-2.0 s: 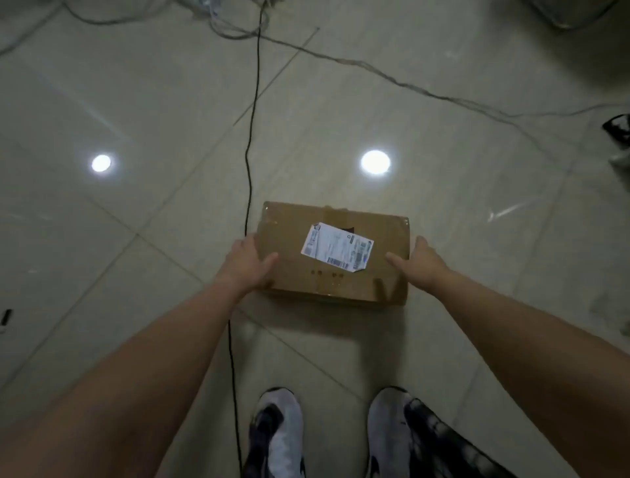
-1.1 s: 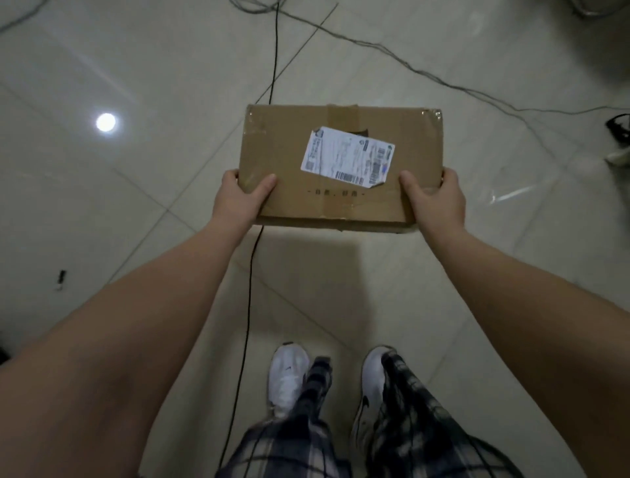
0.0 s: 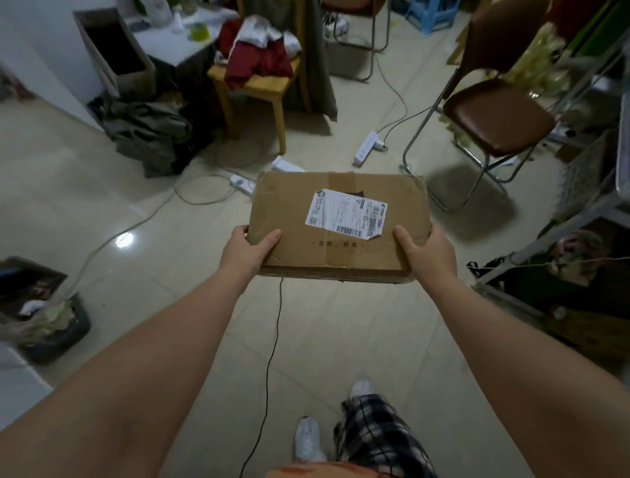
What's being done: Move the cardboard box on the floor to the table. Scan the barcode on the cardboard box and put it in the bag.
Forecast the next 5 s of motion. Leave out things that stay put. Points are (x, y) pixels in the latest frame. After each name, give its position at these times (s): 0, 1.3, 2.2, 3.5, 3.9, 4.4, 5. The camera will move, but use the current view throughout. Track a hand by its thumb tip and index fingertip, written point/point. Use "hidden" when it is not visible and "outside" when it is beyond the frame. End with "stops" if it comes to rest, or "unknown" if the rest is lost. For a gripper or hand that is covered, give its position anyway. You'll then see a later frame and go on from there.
large flat cardboard box: (340, 225) outside outside outside outside outside outside
left hand: (279, 226)/(254, 224) outside outside outside outside outside outside
right hand: (397, 223)/(419, 222) outside outside outside outside outside outside

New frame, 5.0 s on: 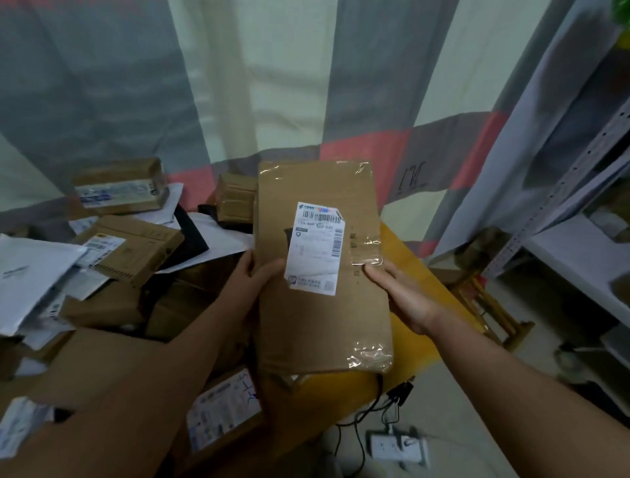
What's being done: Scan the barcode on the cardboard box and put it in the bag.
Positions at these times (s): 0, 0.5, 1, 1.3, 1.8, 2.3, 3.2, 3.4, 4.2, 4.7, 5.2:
large flat cardboard box: (321, 266) (285, 279) (291, 268) (289, 232) (273, 245) (270, 275) outside outside outside outside outside
black handheld barcode scanner: hidden (357, 316) (373, 284) (382, 255) (380, 314) (382, 353) outside outside outside outside outside
left hand: (289, 258)/(270, 246) (255, 277)/(233, 261) (247, 274)/(229, 259) (251, 271)/(243, 255) (279, 364)/(214, 335) (287, 423)/(221, 389) outside outside outside outside outside
right hand: (362, 263)/(356, 255) (352, 340)/(365, 328) (366, 290)/(370, 285) (364, 262)/(365, 266) (389, 398)/(388, 417) (395, 459)/(397, 475) outside outside outside outside outside

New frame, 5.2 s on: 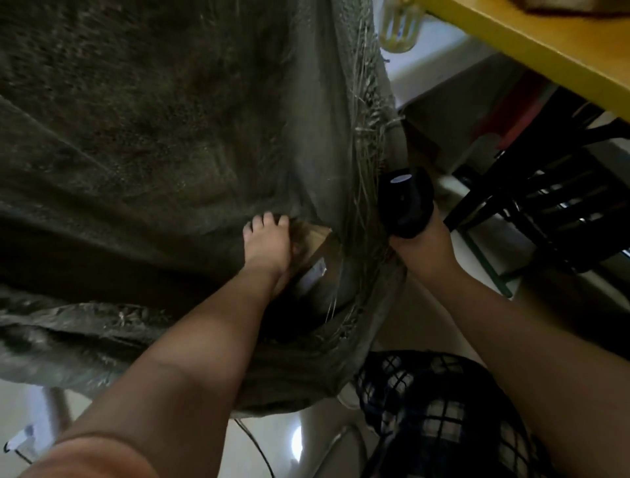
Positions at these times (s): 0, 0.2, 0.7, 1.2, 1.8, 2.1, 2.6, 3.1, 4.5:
large flat cardboard box: (307, 264) (312, 293) stops
black handheld barcode scanner: (406, 203) (411, 205) outside hidden hidden hidden hidden hidden (399, 250)
left hand: (296, 240)/(282, 211) (302, 242)/(294, 209) (486, 240)/(474, 166) unknown
right hand: (385, 230)/(404, 195) (399, 232)/(413, 200) (601, 342)/outside unknown

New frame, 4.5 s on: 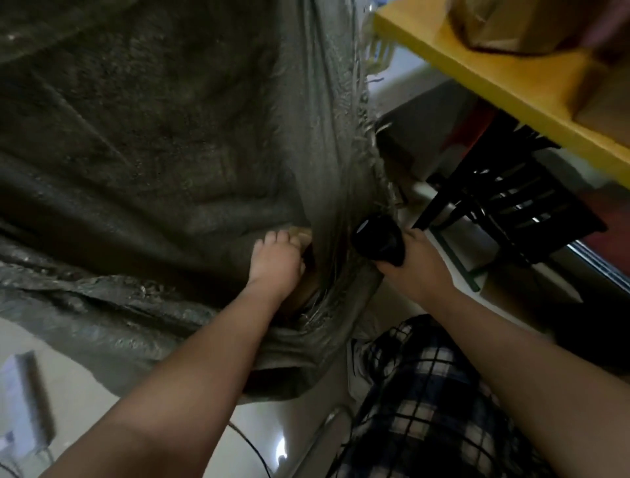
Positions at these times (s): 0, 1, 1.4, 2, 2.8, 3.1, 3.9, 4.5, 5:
black handheld barcode scanner: (378, 240) hidden outside outside hidden hidden hidden (432, 247) (315, 242)
cardboard box marked 2-1-3: (297, 241) hidden hidden hidden hidden hidden hidden hidden (269, 267)
small cardboard box with green-marked label: outside outside outside outside outside outside outside (320, 238) (233, 255)
left hand: (302, 256)/(295, 233) outside outside outside outside outside outside (288, 263)/(254, 232) (237, 274)/(212, 249)

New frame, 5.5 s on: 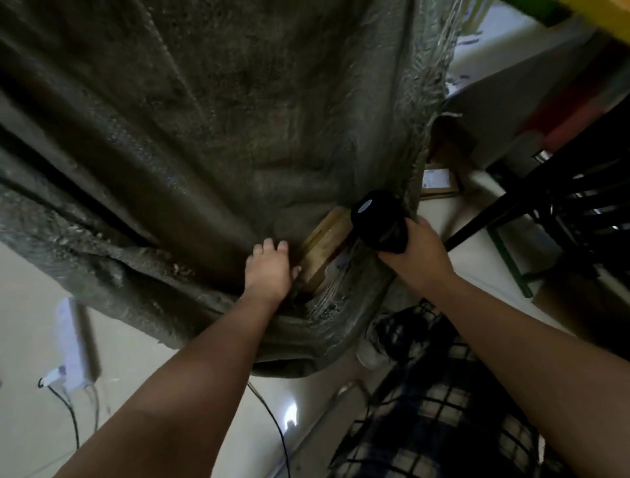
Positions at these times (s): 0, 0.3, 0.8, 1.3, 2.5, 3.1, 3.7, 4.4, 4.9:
black handheld barcode scanner: (379, 222) (464, 215) outside hidden hidden hidden hidden (557, 218) (407, 204)
cardboard box with blue-striped label: hidden hidden hidden hidden hidden hidden hidden (394, 142) (343, 211)
left hand: (299, 261)/(281, 241) (372, 220)/(359, 194) outside unknown
right hand: (378, 247)/(386, 223) (451, 244)/(458, 238) outside unknown

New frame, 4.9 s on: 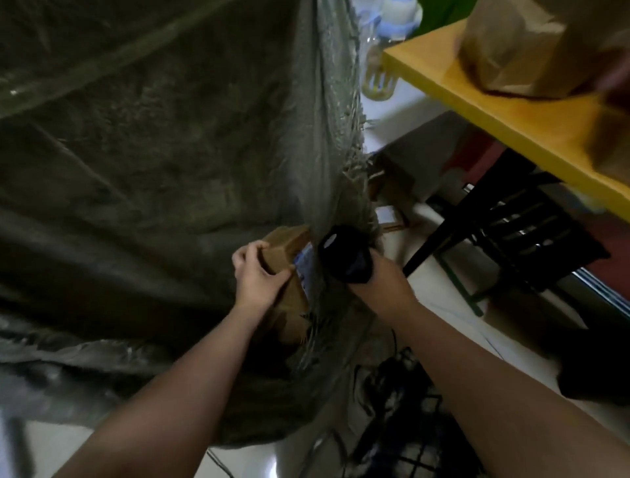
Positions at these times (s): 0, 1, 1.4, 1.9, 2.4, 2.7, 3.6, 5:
black handheld barcode scanner: (345, 254) (591, 302) hidden hidden hidden hidden hidden hidden
left hand: (290, 266)/(270, 246) (453, 280)/(454, 232) outside unknown
right hand: (347, 274)/(352, 256) (559, 328)/(587, 299) outside unknown

